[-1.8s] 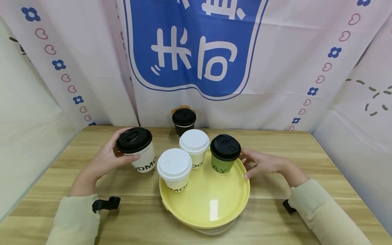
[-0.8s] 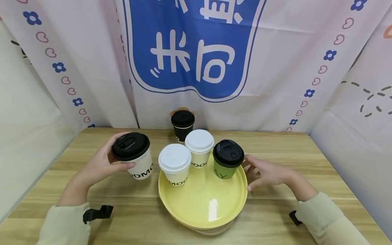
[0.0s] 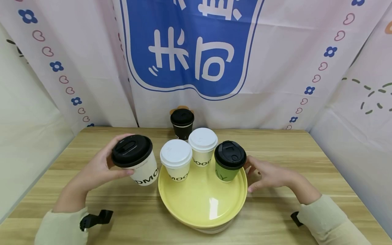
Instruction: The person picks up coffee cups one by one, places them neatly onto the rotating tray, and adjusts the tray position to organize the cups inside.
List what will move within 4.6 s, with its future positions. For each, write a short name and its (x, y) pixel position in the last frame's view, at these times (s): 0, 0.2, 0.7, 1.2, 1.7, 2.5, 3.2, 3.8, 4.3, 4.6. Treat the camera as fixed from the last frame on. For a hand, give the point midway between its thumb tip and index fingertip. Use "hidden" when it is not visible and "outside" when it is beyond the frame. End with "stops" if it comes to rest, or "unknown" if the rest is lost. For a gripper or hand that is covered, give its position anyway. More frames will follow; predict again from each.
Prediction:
white paper cup with black lid: (137, 160) (141, 163) (153, 171) (167, 180) (177, 183) (185, 191) stops
left hand: (128, 152) (132, 156) (145, 163) (159, 171) (171, 177) (179, 184) (177, 183) (156, 179) (148, 155) (146, 138)

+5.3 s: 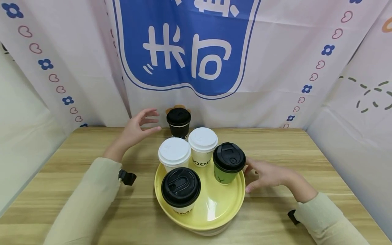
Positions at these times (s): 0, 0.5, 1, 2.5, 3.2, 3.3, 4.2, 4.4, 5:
black paper cup with black lid: (179, 122) (179, 122) (179, 122) (160, 124) (143, 131) (141, 134) (138, 156) (138, 159) (135, 161)
left hand: (154, 118) (165, 116) (169, 117) (152, 118) (136, 125) (134, 128) (131, 150) (131, 152) (129, 155)
right hand: (234, 173) (234, 173) (234, 173) (234, 172) (233, 174) (233, 173) (234, 175) (235, 175) (236, 163)

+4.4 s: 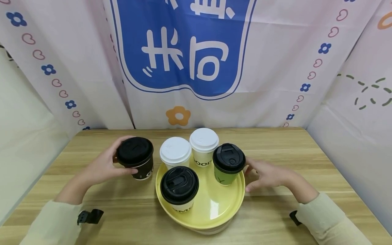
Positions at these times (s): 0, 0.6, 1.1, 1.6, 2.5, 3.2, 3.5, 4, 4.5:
black paper cup with black lid: (138, 159) (135, 161) (133, 164) (133, 164) (133, 164) (133, 164) (132, 164) stops
left hand: (132, 153) (129, 156) (127, 158) (126, 158) (127, 158) (127, 158) (125, 159) stops
right hand: (234, 174) (236, 162) (226, 153) (228, 156) (234, 165) (236, 170) (233, 158) (228, 157) (230, 162)

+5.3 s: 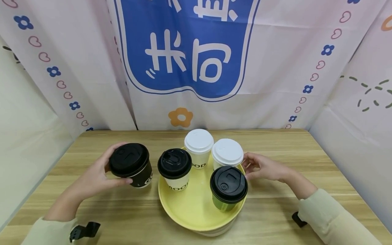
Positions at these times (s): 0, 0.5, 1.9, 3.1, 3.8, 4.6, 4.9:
black paper cup with black lid: (133, 165) (134, 165) (135, 168) (149, 169) (167, 180) (179, 191) (181, 192)
left hand: (126, 161) (127, 161) (129, 164) (141, 164) (161, 176) (174, 188) (176, 188)
right hand: (236, 170) (237, 174) (231, 163) (237, 171) stops

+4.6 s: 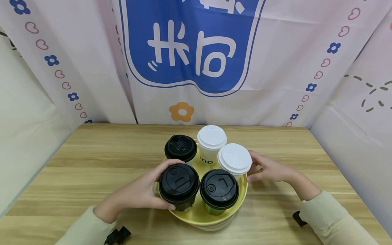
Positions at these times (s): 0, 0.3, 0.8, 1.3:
left hand: (175, 184) (177, 184) (177, 183) (167, 179)
right hand: (237, 168) (237, 169) (237, 168) (241, 161)

